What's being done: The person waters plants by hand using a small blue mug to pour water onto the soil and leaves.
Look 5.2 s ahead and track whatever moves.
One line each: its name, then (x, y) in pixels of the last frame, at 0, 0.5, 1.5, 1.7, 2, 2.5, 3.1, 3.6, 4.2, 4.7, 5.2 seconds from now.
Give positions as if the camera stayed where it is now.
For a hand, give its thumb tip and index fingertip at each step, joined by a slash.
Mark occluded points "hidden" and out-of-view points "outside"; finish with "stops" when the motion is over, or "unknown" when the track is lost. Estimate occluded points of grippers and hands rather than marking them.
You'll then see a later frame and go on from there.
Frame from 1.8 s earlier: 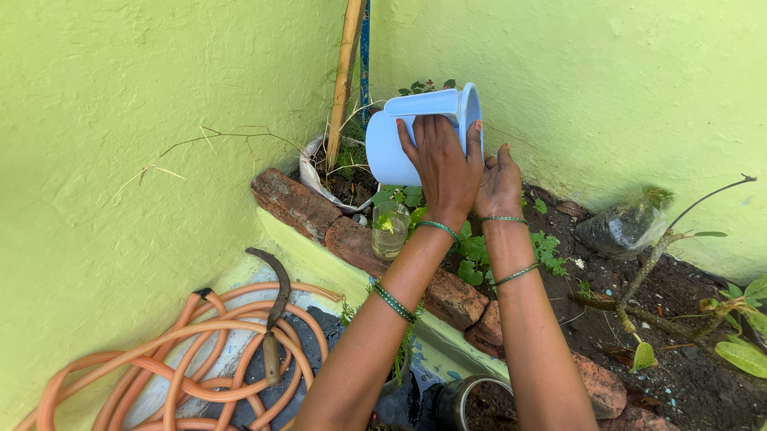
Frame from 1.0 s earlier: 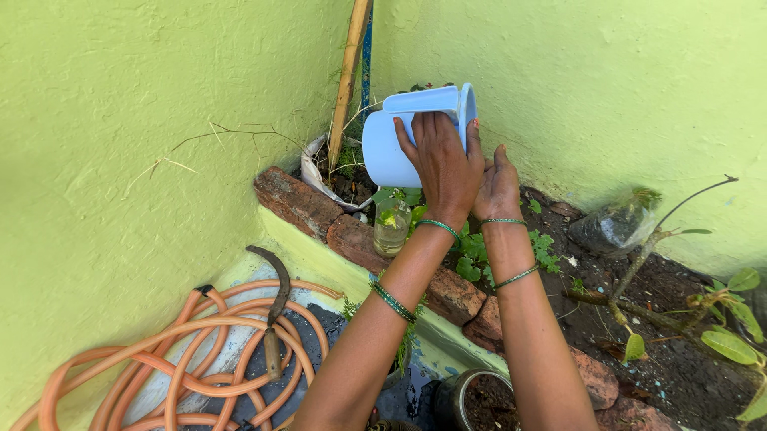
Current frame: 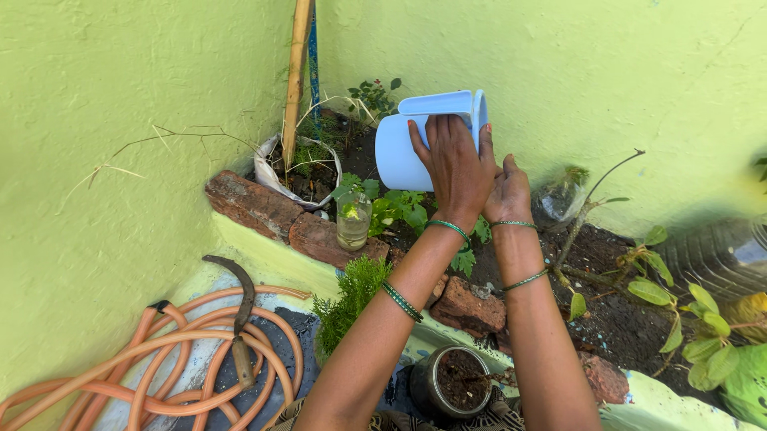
light blue plastic mug: (431, 146) (448, 150) (458, 150) (457, 150) (457, 151) (454, 150) stops
left hand: (487, 129)/(458, 112) (504, 132)/(473, 114) (510, 134)/(484, 119) (506, 134)/(480, 120) (505, 133)/(479, 121) stops
right hand: (512, 156)/(478, 152) (529, 163)/(490, 162) (529, 164)/(496, 165) (524, 164)/(491, 165) (524, 164)/(489, 165) (522, 164)/(487, 164) (523, 163)/(488, 165) (521, 161)/(485, 161) (521, 161)/(485, 159) stops

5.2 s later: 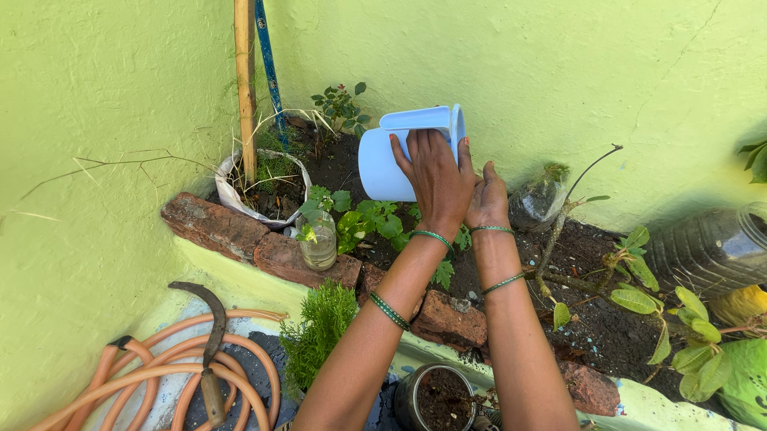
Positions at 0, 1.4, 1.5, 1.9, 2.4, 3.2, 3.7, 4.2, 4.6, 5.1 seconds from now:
light blue plastic mug: (413, 159) (410, 157) (408, 157) (403, 157) (399, 160) (400, 169) (403, 177) (402, 182) (400, 185) (402, 193)
left hand: (465, 140)/(438, 126) (464, 140)/(437, 125) (464, 139)/(436, 125) (457, 139)/(428, 123) (456, 140)/(424, 123) (451, 143)/(418, 128) (456, 152)/(420, 135) (452, 157)/(420, 140) (453, 161)/(418, 141) (452, 166)/(419, 148)
right hand: (492, 163)/(456, 159) (488, 159)/(454, 151) (488, 158)/(453, 152) (484, 158)/(448, 151) (484, 160)/(445, 156) (487, 164)/(447, 171) (490, 171)/(447, 178) (485, 177)/(445, 182) stops

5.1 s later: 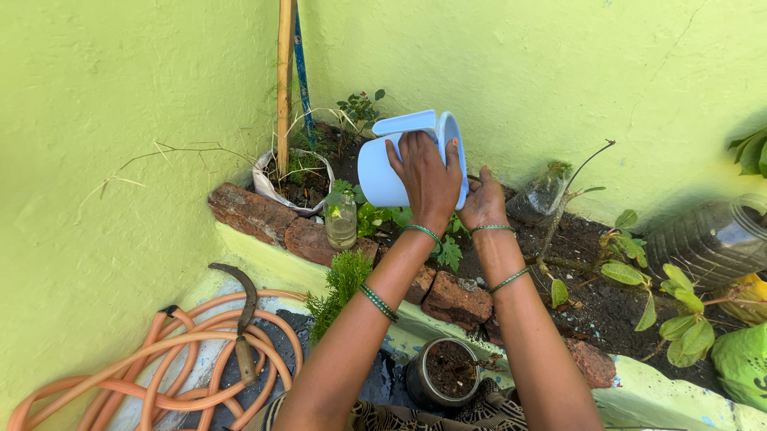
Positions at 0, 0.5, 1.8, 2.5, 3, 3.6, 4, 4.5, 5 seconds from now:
light blue plastic mug: (412, 166) (413, 181) (406, 193) stops
left hand: (454, 143)/(427, 129) (457, 157)/(429, 147) (442, 171)/(414, 163) stops
right hand: (488, 168)/(454, 173) (487, 176)/(451, 184) (487, 188)/(449, 190) (486, 187)/(448, 190) (484, 182)/(448, 190) (483, 182)/(447, 192) stops

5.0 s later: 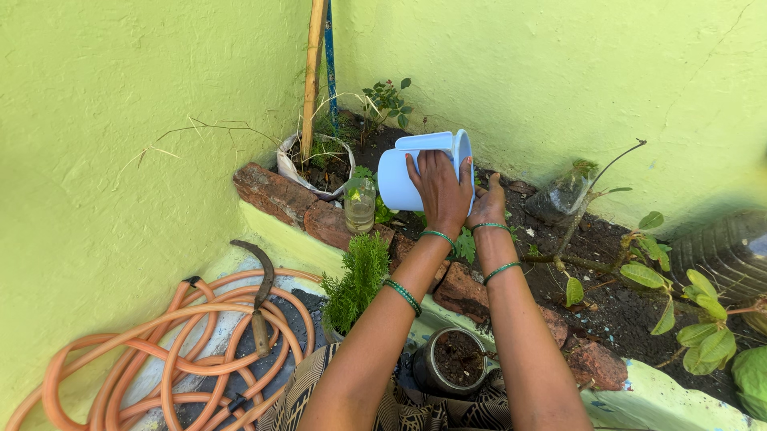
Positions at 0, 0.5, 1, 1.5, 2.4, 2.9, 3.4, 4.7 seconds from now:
light blue plastic mug: (425, 176) (423, 175) (424, 174) (422, 173) (426, 174) (431, 172) (431, 172) (442, 173)
left hand: (469, 158)/(440, 146) (465, 156)/(438, 146) (466, 156)/(439, 145) (467, 157)/(440, 146) (471, 159)/(446, 147) (476, 158)/(451, 147) (477, 157)/(453, 148) (486, 148)/(451, 136)
right hand: (498, 174)/(463, 185) (496, 172)/(461, 181) (498, 172)/(461, 183) (498, 171)/(462, 185) (503, 173)/(465, 180) (506, 174)/(471, 182) (508, 173)/(471, 182) (538, 162)/(490, 167)

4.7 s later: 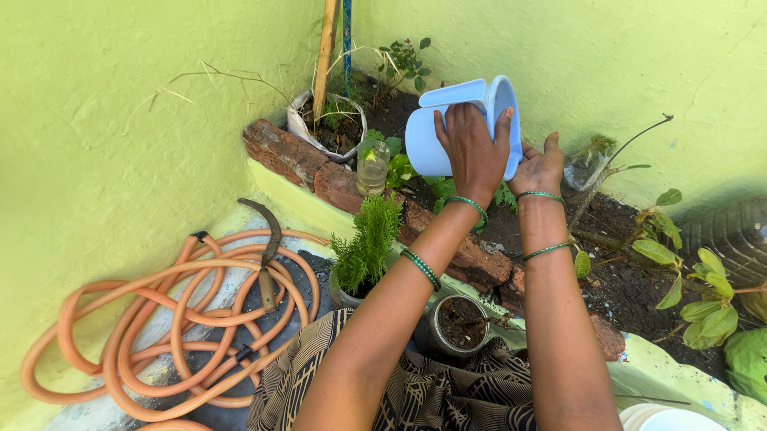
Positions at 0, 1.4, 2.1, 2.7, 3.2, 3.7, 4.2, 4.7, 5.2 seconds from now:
light blue plastic mug: (463, 135) (455, 123) (462, 108) (467, 100) (456, 96) (441, 97) (432, 99) (446, 94) (468, 97)
left hand: (511, 110)/(475, 97) (500, 99)/(469, 90) (507, 81)/(477, 70) (509, 78)/(485, 67) (496, 79)/(475, 65) (484, 80)/(462, 62) (474, 81)/(451, 66) (490, 77)/(468, 62) (512, 81)/(490, 65)
right hand: (559, 134)/(508, 138) (552, 128)/(501, 131) (558, 117)/(507, 120) (556, 123)/(509, 126) (548, 119)/(502, 127) (530, 116)/(484, 123) (518, 117)/(476, 125) (534, 115)/(490, 123) (550, 121)/(506, 126)

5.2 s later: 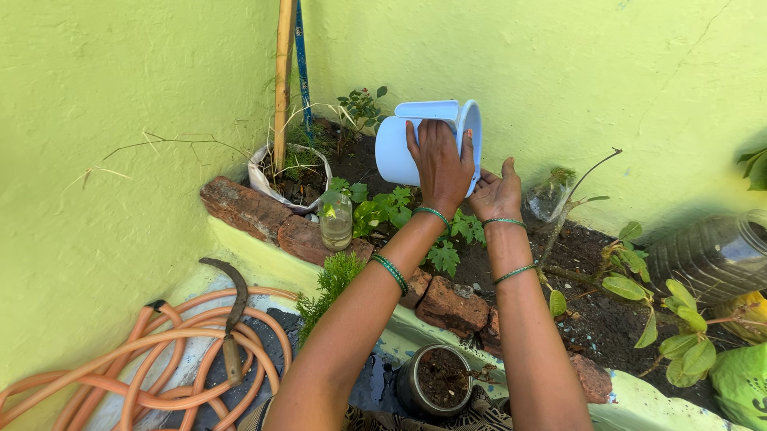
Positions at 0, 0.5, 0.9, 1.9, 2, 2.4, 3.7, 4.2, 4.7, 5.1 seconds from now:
light blue plastic mug: (428, 148) (437, 148) (426, 149) (419, 153) (421, 155) (416, 156) (460, 138) (457, 152) (458, 164) (450, 168)
left hand: (469, 132)/(445, 116) (478, 133)/(457, 119) (467, 132)/(444, 117) (455, 134)/(432, 121) (456, 135)/(433, 122) (448, 133)/(425, 123) (474, 116)/(466, 91) (448, 121)/(451, 121) (458, 131)/(457, 131) (452, 132)/(449, 129)
right hand: (513, 160)/(471, 166) (520, 161)/(478, 166) (509, 157)/(468, 164) (489, 160)/(462, 165) (489, 161)/(465, 167) (475, 148)/(461, 146) (455, 178)/(452, 161) (443, 196)/(441, 179) (479, 166)/(512, 143) (481, 173)/(482, 170)

